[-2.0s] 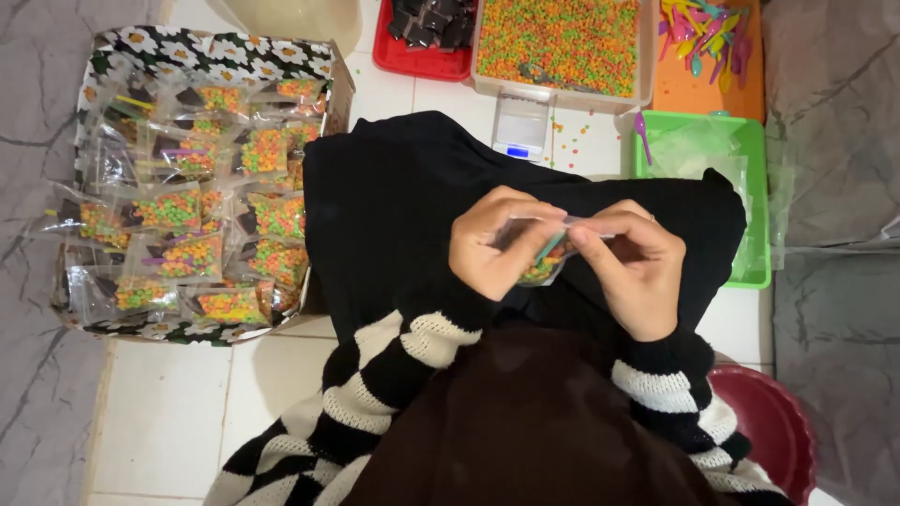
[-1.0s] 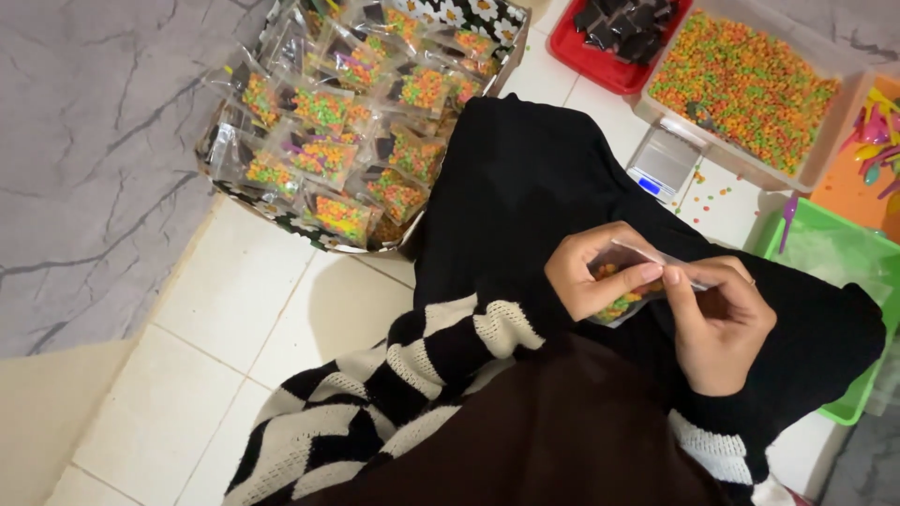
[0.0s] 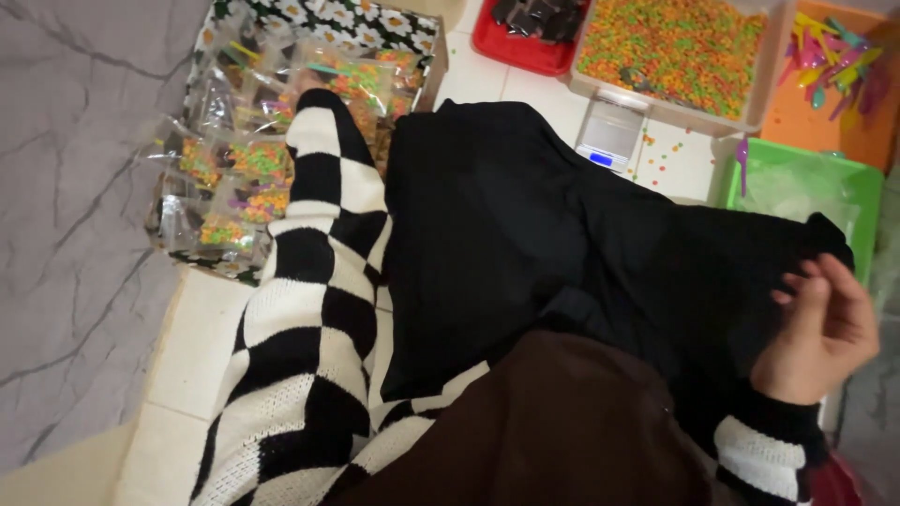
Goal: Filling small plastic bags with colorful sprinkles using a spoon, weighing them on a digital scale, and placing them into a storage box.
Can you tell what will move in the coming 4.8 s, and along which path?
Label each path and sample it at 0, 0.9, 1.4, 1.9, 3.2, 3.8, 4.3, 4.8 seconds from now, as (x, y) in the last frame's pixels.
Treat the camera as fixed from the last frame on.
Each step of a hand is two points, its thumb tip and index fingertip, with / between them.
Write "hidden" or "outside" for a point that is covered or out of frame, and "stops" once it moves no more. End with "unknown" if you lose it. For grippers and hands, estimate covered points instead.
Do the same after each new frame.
clear zip bag of sprinkles: (352, 82) (369, 91) stops
clear zip bag: hidden hidden hidden hidden (826, 132) (792, 135) (774, 116) (750, 149)
left hand: (304, 66)/(312, 73) (539, 56)/(541, 14) (621, 117)/(631, 96) (619, 126)/(627, 114) (700, 153)/(701, 132) (720, 141)/(714, 134) (766, 138)/(765, 134) (748, 169)/(753, 160)
right hand: (815, 280)/(828, 262) outside (782, 169)/(781, 161) (720, 192)/(724, 184) (880, 133)/(892, 136) (851, 137)/(898, 126) (763, 142)/(804, 120) (748, 170)/(779, 146)

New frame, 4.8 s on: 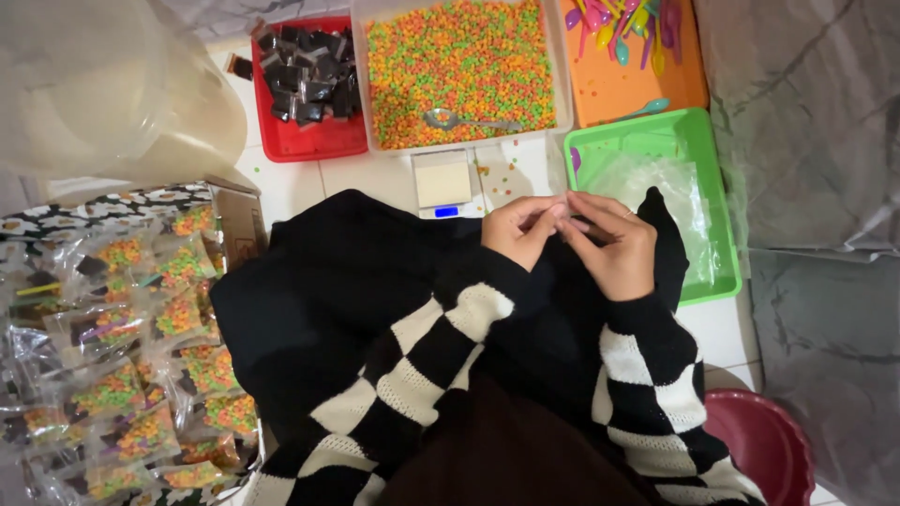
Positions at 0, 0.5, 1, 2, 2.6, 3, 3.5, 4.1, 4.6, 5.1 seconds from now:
clear zip bag: (551, 197) (556, 216) (590, 174) (573, 93) (564, 107) (540, 122) (506, 152) (371, 97) stops
small teal plastic spoon: (648, 108) (648, 108) (648, 108) hidden (634, 62) (541, 122) (507, 150) hidden hidden hidden
metal spoon: (463, 121) (463, 121) (463, 121) (463, 121) (463, 121) (463, 121) (463, 121) (461, 129) (462, 24) (445, 76)
left hand: (561, 210)/(563, 198) (578, 230)/(574, 223) (572, 205)/(555, 203) (599, 115)/(580, 50) (587, 125)/(560, 63) (563, 149)/(544, 79) (522, 175)/(503, 111) (408, 120)/(358, 66) (403, 111)/(356, 63) (403, 110)/(360, 65)
right hand: (555, 226)/(570, 196) (571, 250)/(575, 219) (619, 193)/(623, 192) (643, 108)/(643, 98) (660, 48)/outside (560, 113)/(561, 93) (503, 153)/(517, 135) (490, 143)/(500, 134) (506, 21)/(502, 25) (489, 67)/(485, 72)

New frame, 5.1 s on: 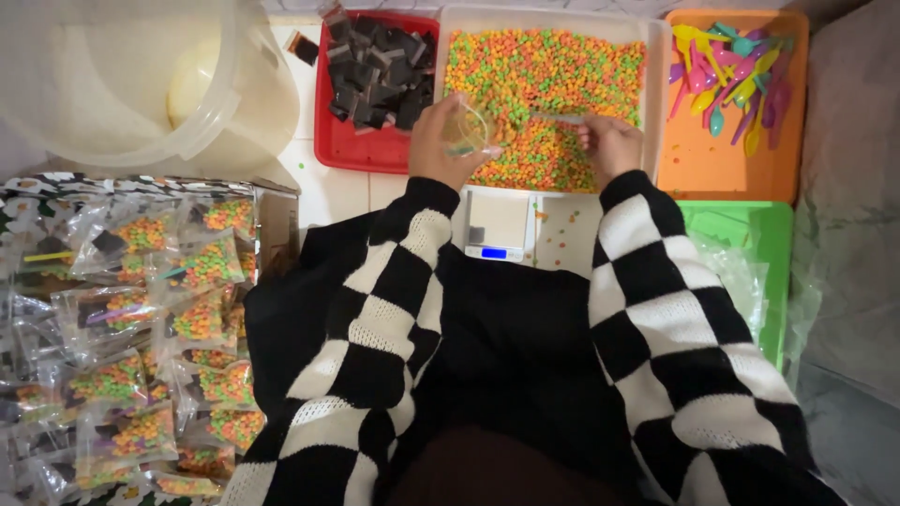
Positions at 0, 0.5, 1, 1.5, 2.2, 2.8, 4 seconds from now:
clear zip bag: (470, 131) (492, 128) (473, 135) (465, 136) (481, 129) (469, 128) (473, 127)
metal spoon: (541, 117) (550, 107) (563, 136) (530, 139) (572, 101) (537, 137) (541, 159)
left hand: (494, 153)/(460, 98) (512, 153)/(485, 100) (498, 159)/(471, 108) (494, 156)/(458, 109) (496, 150)/(484, 106) (492, 149)/(463, 97) (499, 151)/(463, 94)
right hand: (592, 117)/(587, 123) (630, 99)/(618, 89) (596, 132)/(595, 136) (588, 139)/(587, 143) (626, 98)/(624, 104) (602, 137)/(594, 139) (590, 158)/(580, 159)

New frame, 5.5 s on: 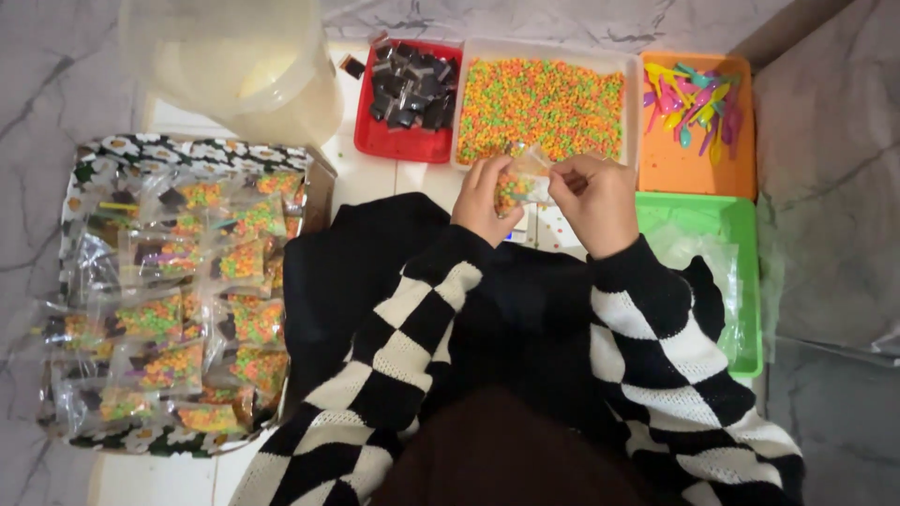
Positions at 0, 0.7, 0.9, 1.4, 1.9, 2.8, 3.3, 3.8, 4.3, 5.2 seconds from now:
clear zip bag: (523, 180) (543, 201) (530, 195) (514, 200) (514, 200) (513, 201) (488, 205) (396, 171) (377, 197) (471, 263)
small dark sauce sachet: hidden hidden hidden hidden hidden hidden hidden hidden (442, 106) (466, 269)
left hand: (522, 208)/(512, 158) (408, 224)/(349, 175) (396, 228)/(362, 197) (395, 226)/(371, 197) (393, 227)/(372, 199) (396, 227)/(378, 202) (501, 256)/(473, 177) (428, 173)/(374, 135) (411, 197)/(357, 163) (498, 269)/(479, 222)
right hand: (553, 180)/(555, 172) (583, 211)/(587, 211) (566, 212)/(566, 210) (563, 224)/(571, 206) (588, 223)/(589, 206) (553, 216)/(560, 213) (505, 208)/(508, 203) (442, 149)/(439, 133) (442, 122)/(439, 118) (462, 289)/(469, 288)

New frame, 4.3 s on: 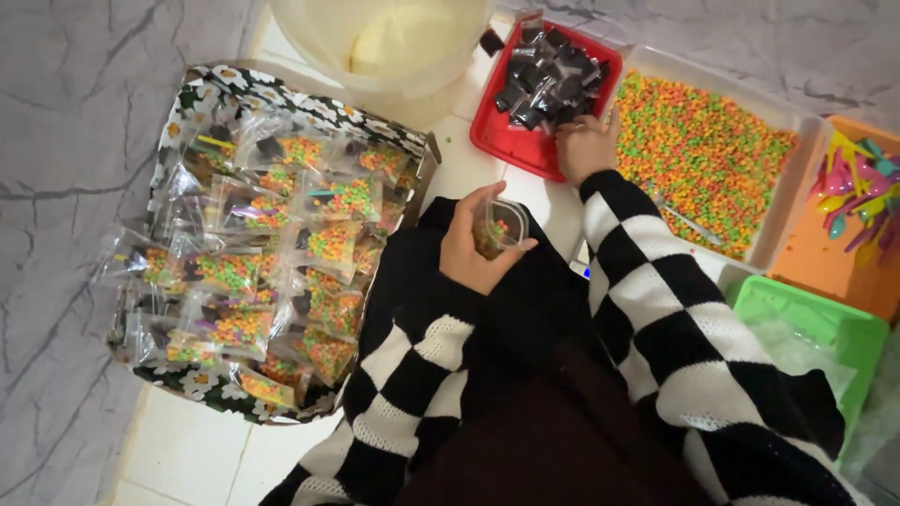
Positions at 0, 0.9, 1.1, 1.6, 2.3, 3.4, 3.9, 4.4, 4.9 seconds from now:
clear zip bag: (499, 228) (601, 361) (587, 420) outside outside outside outside outside outside
small dark sauce sachet: (570, 124) (596, 359) (585, 389) outside outside outside outside outside outside
left hand: (542, 244)/(495, 189) (627, 365)/(635, 316) (615, 432)/(604, 380) (619, 481)/(605, 481) outside outside outside outside outside
right hand: (564, 141)/(561, 135) (584, 380)/(590, 378) (625, 429)/(626, 418) outside outside outside outside outside outside

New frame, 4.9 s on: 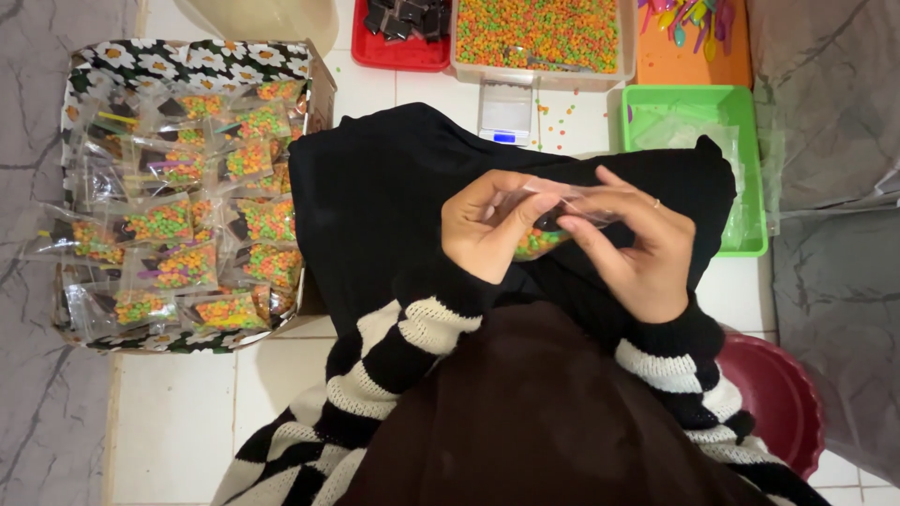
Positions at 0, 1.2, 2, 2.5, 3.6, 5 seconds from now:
clear zip bag: (546, 225) (565, 210) (508, 214) (202, 253) (267, 266) (267, 266)
left hand: (547, 200)/(542, 189) (554, 200)/(548, 192) (499, 242)/(506, 216) (159, 248)/(173, 248) (476, 175)/(433, 124) (653, 149)/(651, 142)
right hand: (561, 219)/(572, 205) (572, 201)/(583, 201) (522, 222)/(526, 209) (564, 198)/(561, 168) (784, 176)/(784, 163) (772, 119)/(774, 124)

